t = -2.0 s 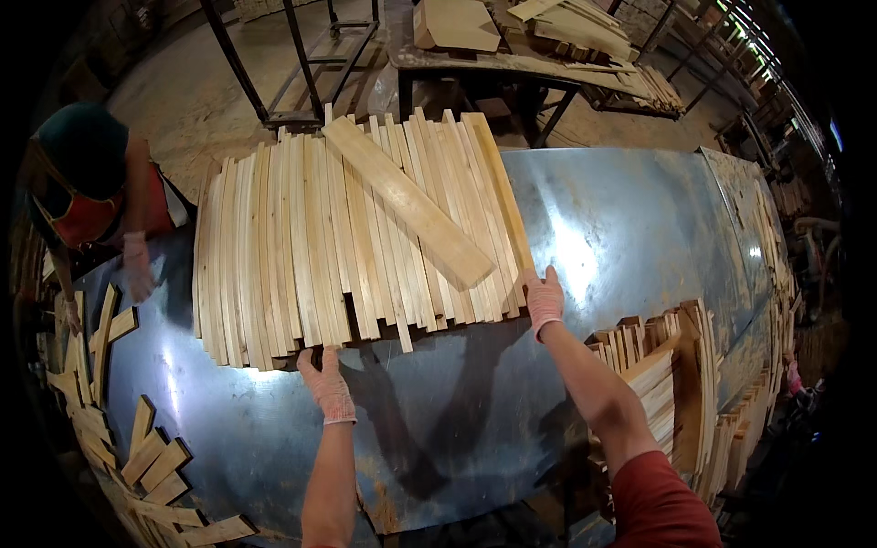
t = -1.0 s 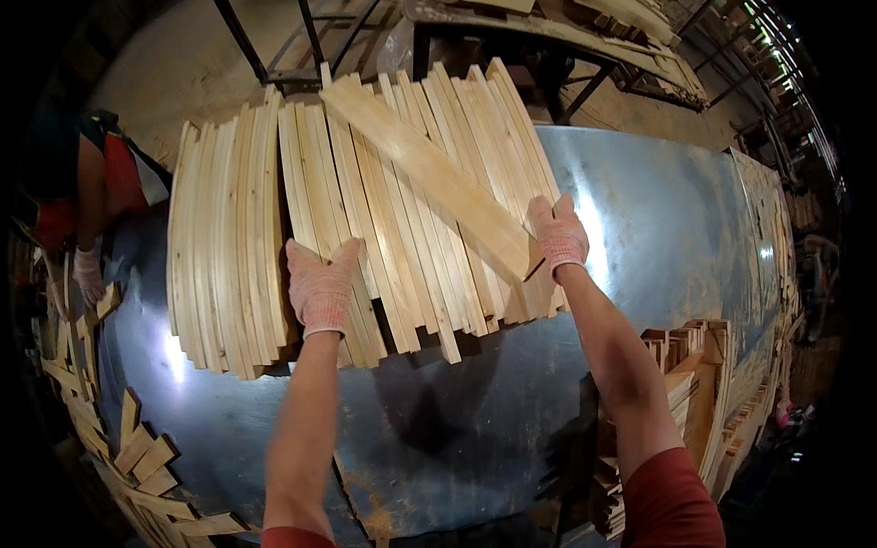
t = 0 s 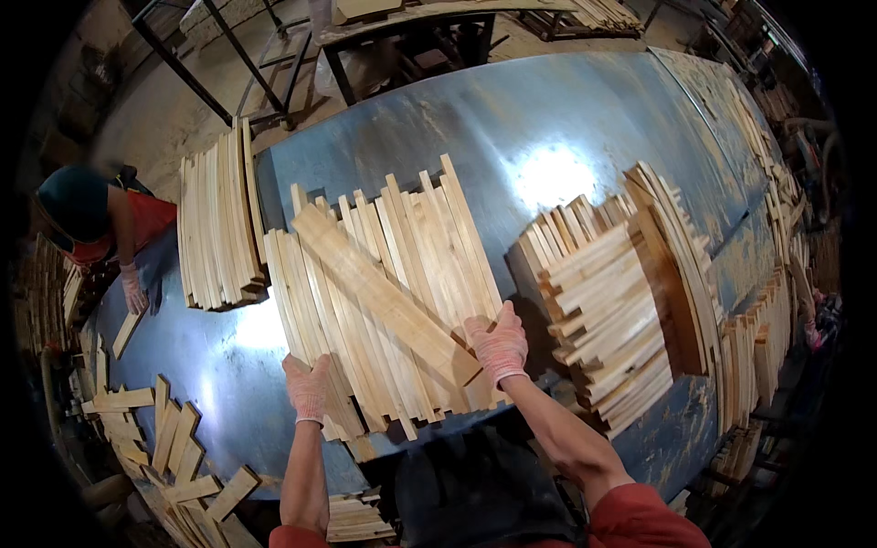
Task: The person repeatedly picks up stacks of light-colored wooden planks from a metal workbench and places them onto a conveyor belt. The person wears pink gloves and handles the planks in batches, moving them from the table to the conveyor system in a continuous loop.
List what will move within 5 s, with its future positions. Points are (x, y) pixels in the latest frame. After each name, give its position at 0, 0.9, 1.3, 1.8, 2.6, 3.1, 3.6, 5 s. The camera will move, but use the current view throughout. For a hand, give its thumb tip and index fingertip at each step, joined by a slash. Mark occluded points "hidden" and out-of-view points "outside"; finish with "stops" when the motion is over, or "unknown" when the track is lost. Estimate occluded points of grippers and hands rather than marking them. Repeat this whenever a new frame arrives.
batch of wooden planks: (384, 304) (421, 376) (421, 376) (421, 376) (421, 376) (421, 376) (421, 376) (401, 456)
wide flat wooden plank: (384, 296) (392, 388) (384, 413) outside (353, 537) outside hidden hidden
left hand: (326, 359)/(291, 354) (446, 439)/(430, 427) (435, 454)/(429, 441) (369, 547)/(366, 547) (364, 530)/(369, 526) (337, 529)/(339, 524) (321, 425)/(303, 412) (347, 519)/(343, 500)
right hand: (471, 323)/(513, 307) (464, 454)/(466, 426) (461, 485)/(458, 459) outside/(434, 527) (472, 522)/(481, 506) (445, 533)/(444, 509) (527, 358)/(540, 330) (505, 404)/(493, 396)

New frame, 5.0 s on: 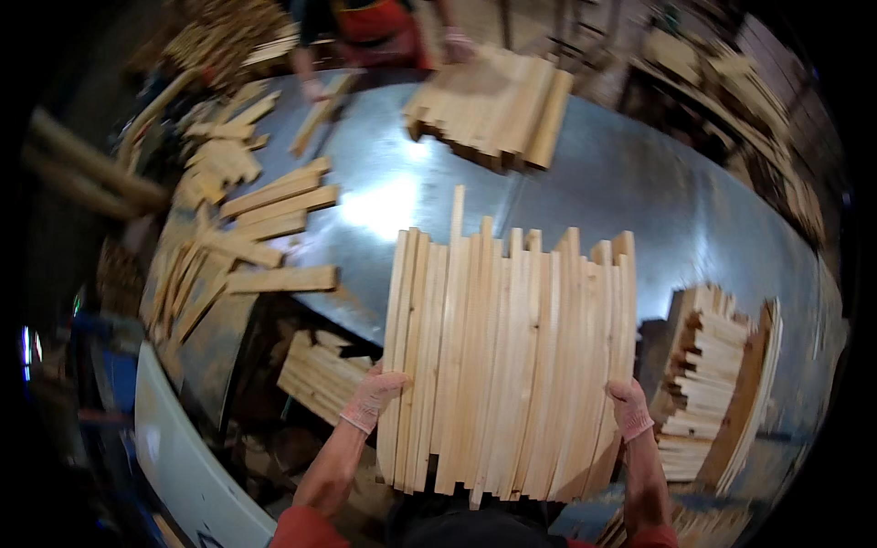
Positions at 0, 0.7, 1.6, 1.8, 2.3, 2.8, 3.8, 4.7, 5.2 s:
batch of wooden planks: (507, 363) (258, 537) (224, 528) (203, 529) outside outside outside outside outside
left hand: (400, 379)/(408, 363) outside (212, 546)/(209, 544) (200, 542)/(190, 542) outside outside outside outside outside
right hand: (612, 385)/(604, 375) (283, 521)/(284, 489) (224, 470)/(226, 470) (207, 486)/(207, 489) (187, 528)/(189, 523) (189, 539)/(187, 524) (184, 536)/(173, 518) (163, 513)/(159, 504) (145, 528)/(134, 510)

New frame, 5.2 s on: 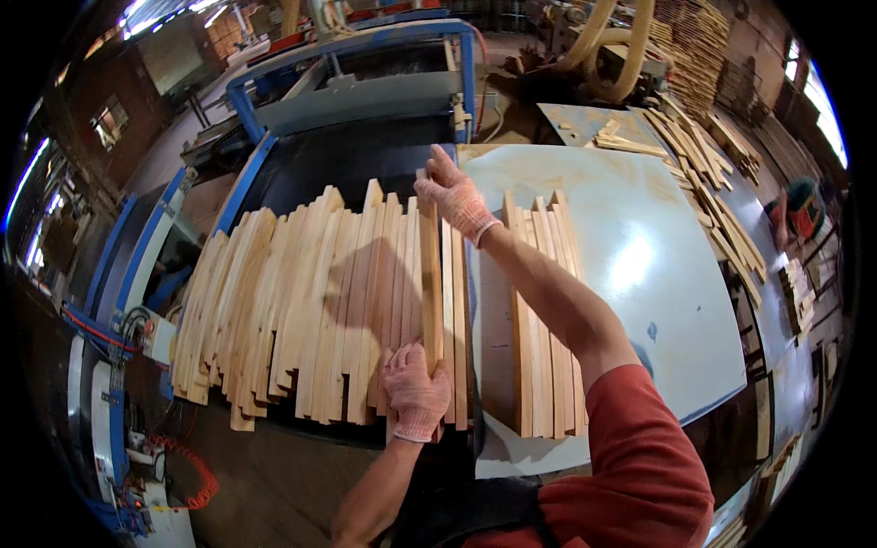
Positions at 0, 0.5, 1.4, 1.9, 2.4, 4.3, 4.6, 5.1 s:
batch of wooden planks: (377, 308) (377, 308) (345, 321) (380, 309) (373, 206) hidden hidden hidden
single brownish wooden plank: (432, 274) (475, 290) hidden hidden hidden hidden hidden hidden
left hand: (441, 362)/(419, 341) (436, 334)/(427, 314) (198, 364)/(180, 354) (167, 352)/(146, 338) (267, 446)/(293, 441) (612, 479)/(605, 477) (674, 531)/(669, 531) unknown
right hand: (416, 181)/(436, 149) (466, 282)/(467, 279) (476, 298)/(477, 292) (467, 289)/(485, 278) (461, 317)/(483, 301) outside outside unknown

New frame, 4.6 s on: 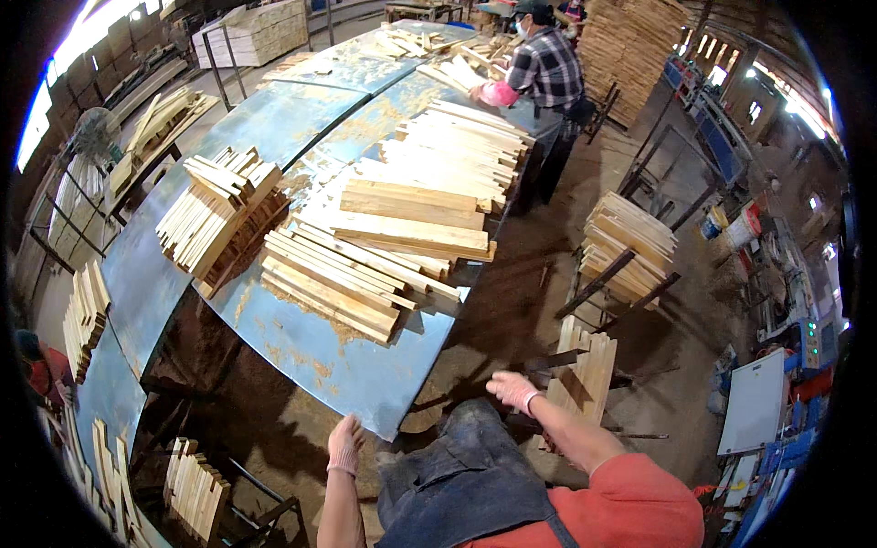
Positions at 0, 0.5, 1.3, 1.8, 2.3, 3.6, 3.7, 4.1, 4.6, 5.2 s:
bundle of wide wooden planks: (414, 219) (419, 215) (414, 221) (412, 223) (433, 238) (632, 404) (632, 403) (620, 397) (616, 402) (615, 381)
left hand: (350, 417)/(356, 421) (430, 265)/(432, 271) (434, 247)/(430, 268) (450, 251)/(440, 252) (405, 334)/(404, 336) (453, 447)/(448, 448) (451, 452)/(444, 452) (464, 457)/(454, 458) (470, 452)/(462, 454) (401, 419)/(403, 417)
right hand: (487, 387)/(491, 387) (456, 219)/(465, 195) (442, 226)/(441, 221) (419, 240)/(413, 209) (439, 257)/(439, 221) (618, 417)/(645, 404) (615, 415)/(641, 398) (603, 410)/(627, 399) (604, 415)/(626, 411) (575, 377)/(590, 368)

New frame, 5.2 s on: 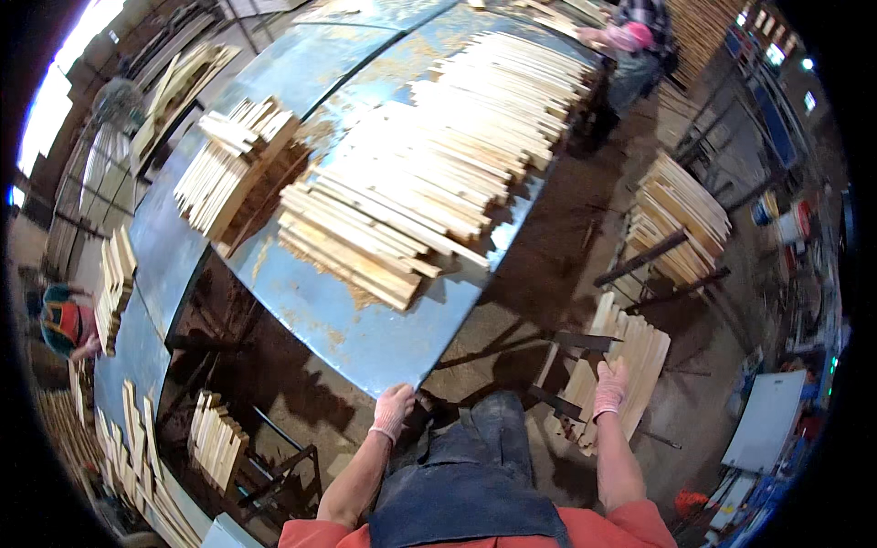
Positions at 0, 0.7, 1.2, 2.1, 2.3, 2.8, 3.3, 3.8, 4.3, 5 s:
batch of knotty wooden planks: (370, 230) (370, 230) (397, 214) (367, 235) (360, 251) (358, 233) (352, 238) stops
few narrow wooden planks: hidden hidden hidden (433, 194) (435, 185) (436, 176) stops
single knotty wooden plank: hidden hidden hidden hidden hidden (412, 197) (407, 200) (400, 217) (379, 232) (461, 228)
left hand: (410, 391)/(414, 388) (390, 303)/(395, 308) (396, 289)/(395, 300) (333, 307)/(334, 320) (329, 305)/(316, 315) (369, 326)/(360, 327) (407, 225)/(430, 227) (379, 222)/(418, 224) (356, 254)/(400, 249) (457, 313)/(442, 286)
right hand: (600, 365)/(618, 356) (517, 209)/(537, 192) (518, 194)/(532, 179) (468, 263)/(482, 233) (475, 250)/(491, 222) (445, 252)/(460, 239) (439, 248)/(435, 224) (458, 236)/(458, 227) (425, 241)/(422, 236) (478, 234)/(477, 228)

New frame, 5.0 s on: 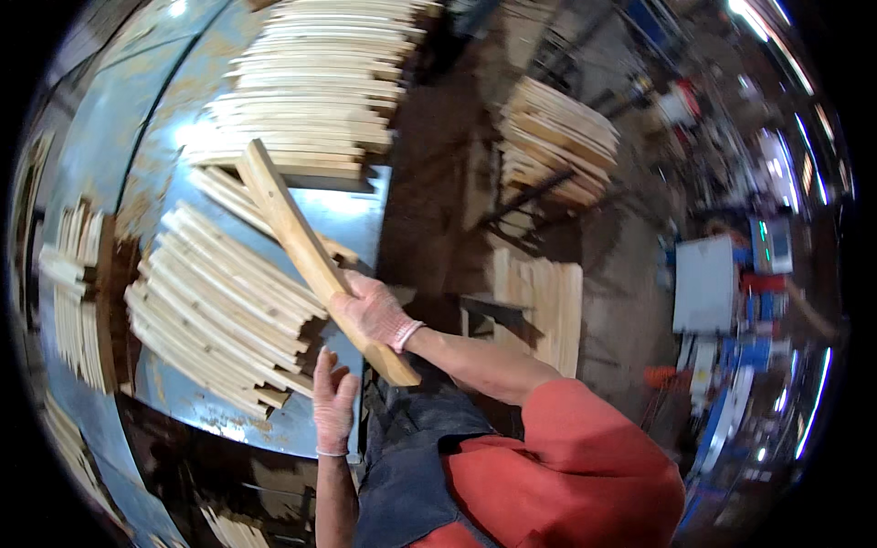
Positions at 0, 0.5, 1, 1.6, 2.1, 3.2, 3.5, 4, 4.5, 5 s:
batch of knotty wooden planks: (226, 308) (226, 308) (226, 308) (226, 308) (231, 307) (242, 315) (245, 355) (273, 538) outside outside
few narrow wooden planks: (244, 205) (244, 205) (244, 205) (244, 205) (245, 239) (226, 254) (223, 298) outside outside outside
single knotty wooden plank: (318, 267) (560, 316) (500, 325) hidden hidden hidden hidden hidden hidden hidden
left hand: (355, 378)/(327, 351) (332, 430)/(327, 417) (330, 457)/(323, 449) (261, 426)/(257, 423) (231, 391)/(221, 393) (232, 384)/(233, 371) (246, 432)/(243, 416) outside outside outside
right hand: (338, 295)/(334, 279) (558, 332)/(557, 330) (506, 347)/(508, 343) (426, 292)/(430, 281) (261, 224)/(275, 219) (276, 237)/(280, 233) (282, 262)/(285, 260) (204, 436)/(214, 431) outside outside

